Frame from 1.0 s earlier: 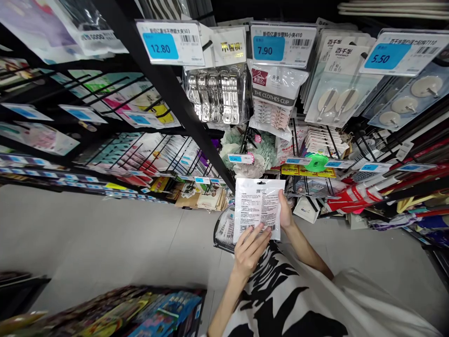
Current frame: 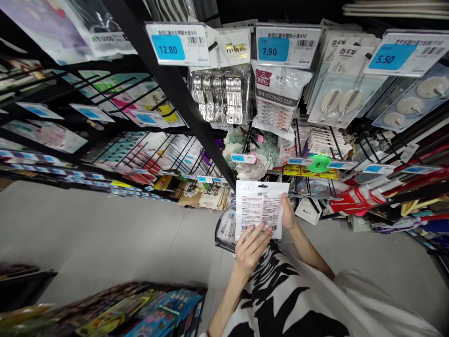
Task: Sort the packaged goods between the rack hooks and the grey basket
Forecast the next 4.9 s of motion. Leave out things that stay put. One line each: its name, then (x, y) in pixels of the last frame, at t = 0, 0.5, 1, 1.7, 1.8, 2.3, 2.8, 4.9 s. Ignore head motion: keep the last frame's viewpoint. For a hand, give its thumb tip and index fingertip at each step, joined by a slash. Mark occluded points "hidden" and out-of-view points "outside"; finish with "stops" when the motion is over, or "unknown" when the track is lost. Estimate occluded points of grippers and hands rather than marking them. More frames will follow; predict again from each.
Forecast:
white packet with red lettering: (260, 210) (260, 211) (260, 211) (260, 211) (260, 211) (259, 213) (258, 223) hidden
left hand: (264, 242)/(274, 235) (264, 241)/(275, 236) (264, 242)/(274, 236) (264, 243)/(274, 236) (264, 243)/(274, 236) (259, 238)/(267, 229) (256, 236)/(255, 225) (258, 242)/(264, 237)
right hand: (281, 191)/(264, 194) (284, 192)/(264, 195) (282, 193)/(263, 199) (283, 193)/(263, 198) (283, 193)/(263, 197) (283, 194)/(262, 197) (264, 203)/(263, 195) unknown

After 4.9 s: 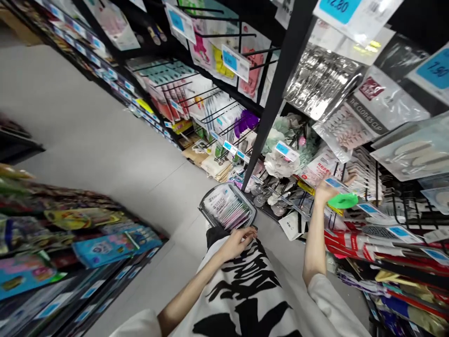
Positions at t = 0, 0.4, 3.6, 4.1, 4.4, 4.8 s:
white packet with red lettering: hidden hidden hidden hidden (183, 262) (168, 282)
white packet with red lettering: hidden hidden hidden hidden (206, 276) (198, 292)

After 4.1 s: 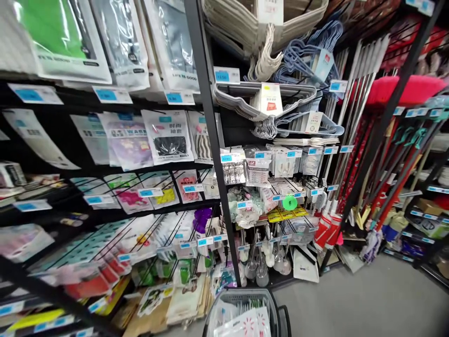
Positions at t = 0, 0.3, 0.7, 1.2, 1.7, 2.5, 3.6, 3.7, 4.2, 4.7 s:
white packet with red lettering: hidden (268, 328) outside (291, 329) (287, 328) (283, 332) (282, 331) (282, 332) (281, 333) (276, 336)

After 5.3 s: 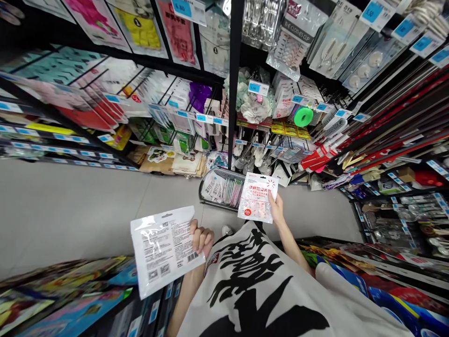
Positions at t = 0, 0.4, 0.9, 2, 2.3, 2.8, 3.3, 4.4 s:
white packet with red lettering: (257, 198) (257, 197) (257, 196) (287, 210) (286, 210) (283, 211) (278, 210) (276, 208)
right hand: (269, 193)/(266, 191) (269, 193)/(265, 189) (268, 195)/(267, 191) (277, 197)/(274, 201) (270, 196)/(272, 204) (262, 197)/(266, 203) (261, 195)/(261, 203) (261, 199)/(263, 202)

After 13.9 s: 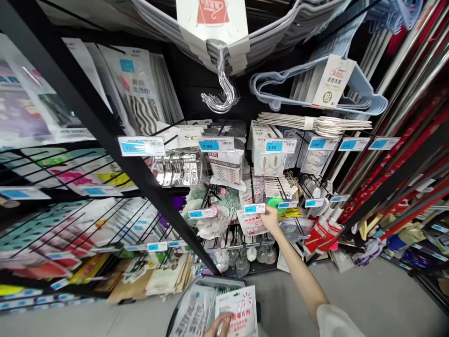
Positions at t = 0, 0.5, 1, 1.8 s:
white packet with red lettering: (253, 221) (254, 215) (248, 197) (243, 201)
white packet with red lettering: hidden hidden (235, 309) (231, 270)
right hand: (259, 210)/(256, 211) (261, 208)/(255, 201) (256, 188)/(253, 187) (230, 299)/(221, 301)

